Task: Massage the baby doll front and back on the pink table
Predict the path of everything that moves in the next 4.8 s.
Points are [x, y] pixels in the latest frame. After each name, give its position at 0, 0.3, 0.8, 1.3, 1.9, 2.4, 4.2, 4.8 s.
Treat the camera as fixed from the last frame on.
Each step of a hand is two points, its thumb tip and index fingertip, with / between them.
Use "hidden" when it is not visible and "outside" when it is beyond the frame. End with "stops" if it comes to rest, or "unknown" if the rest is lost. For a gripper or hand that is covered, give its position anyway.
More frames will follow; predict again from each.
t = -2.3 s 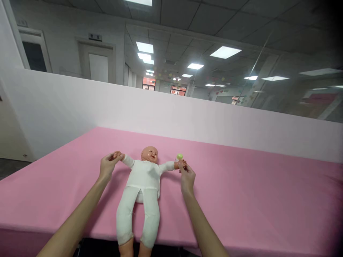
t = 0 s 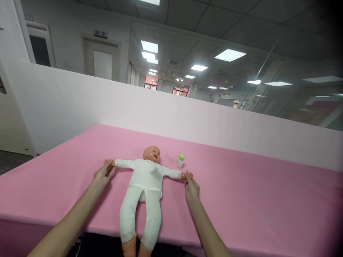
left hand: [113, 160]/[109, 162] [136, 158]/[132, 157] [140, 167]/[139, 168] unknown
right hand: [186, 172]/[187, 175] [166, 167]/[168, 167] [159, 175]/[159, 174] [184, 171]/[186, 174] [152, 183]/[148, 183] unknown

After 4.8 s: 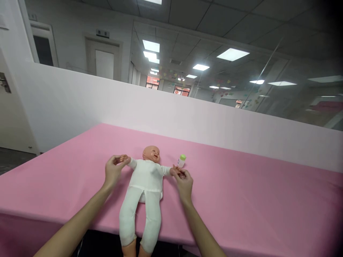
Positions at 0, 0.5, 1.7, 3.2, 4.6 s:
left hand: [129, 159]/[125, 159] [118, 158]/[113, 160] unknown
right hand: [173, 170]/[176, 170] [183, 169]/[184, 172] [183, 177]/[187, 184] [162, 157]/[164, 147] [172, 171]/[176, 167]

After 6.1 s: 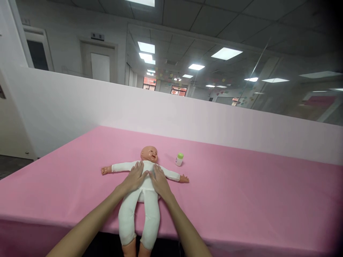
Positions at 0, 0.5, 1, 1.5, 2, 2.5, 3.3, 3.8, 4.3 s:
left hand: [148, 171]/[143, 163] [129, 170]/[123, 163] [109, 170]/[102, 174] [110, 159]/[106, 156] [140, 142]/[137, 143] unknown
right hand: [150, 171]/[153, 165] [169, 175]/[172, 171] [184, 175]/[186, 182] [183, 169]/[182, 170] [165, 146]/[165, 150] [160, 151]/[162, 154] [169, 186]/[165, 186] [162, 152]/[162, 157] [163, 152]/[162, 155]

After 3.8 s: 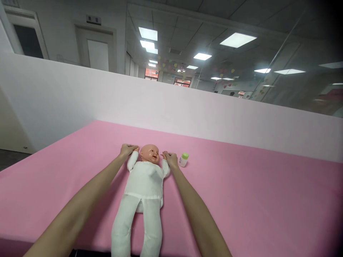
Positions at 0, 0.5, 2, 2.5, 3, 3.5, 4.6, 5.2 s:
left hand: [141, 147]/[137, 148] [133, 146]/[132, 145] [134, 148]/[133, 146] [118, 199]/[123, 195] [139, 146]/[136, 148] [132, 146]/[132, 147] [139, 148]/[135, 151] [124, 163]/[126, 160]
right hand: [164, 151]/[165, 157] [166, 153]/[164, 156] [165, 152]/[164, 156] [169, 204]/[167, 199] [165, 150]/[167, 157] [166, 153]/[165, 156] [163, 152]/[164, 158] [167, 165]/[165, 165]

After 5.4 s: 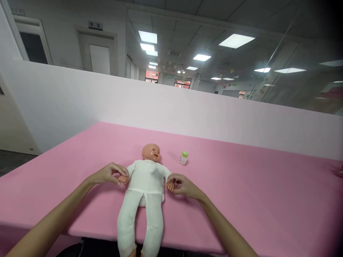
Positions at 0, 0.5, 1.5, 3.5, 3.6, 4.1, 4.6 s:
left hand: [122, 185]/[126, 179] [117, 162]/[118, 156] [162, 149]/[166, 150] unknown
right hand: [170, 191]/[167, 185] [182, 170]/[182, 169] [190, 157]/[189, 153] [135, 176]/[144, 154] [146, 172]/[152, 155] [144, 180]/[144, 167] [156, 182]/[159, 170]

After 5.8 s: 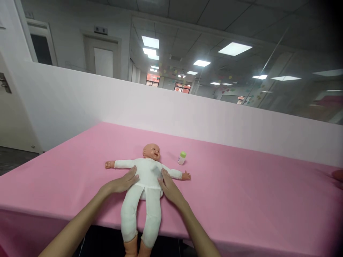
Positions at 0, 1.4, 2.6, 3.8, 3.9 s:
left hand: [139, 176]/[137, 167] [146, 186]/[143, 173] [157, 187]/[156, 169] outside/[121, 243] outside/[123, 246]
right hand: [158, 178]/[161, 169] [152, 185]/[151, 173] [148, 181]/[146, 168] unknown

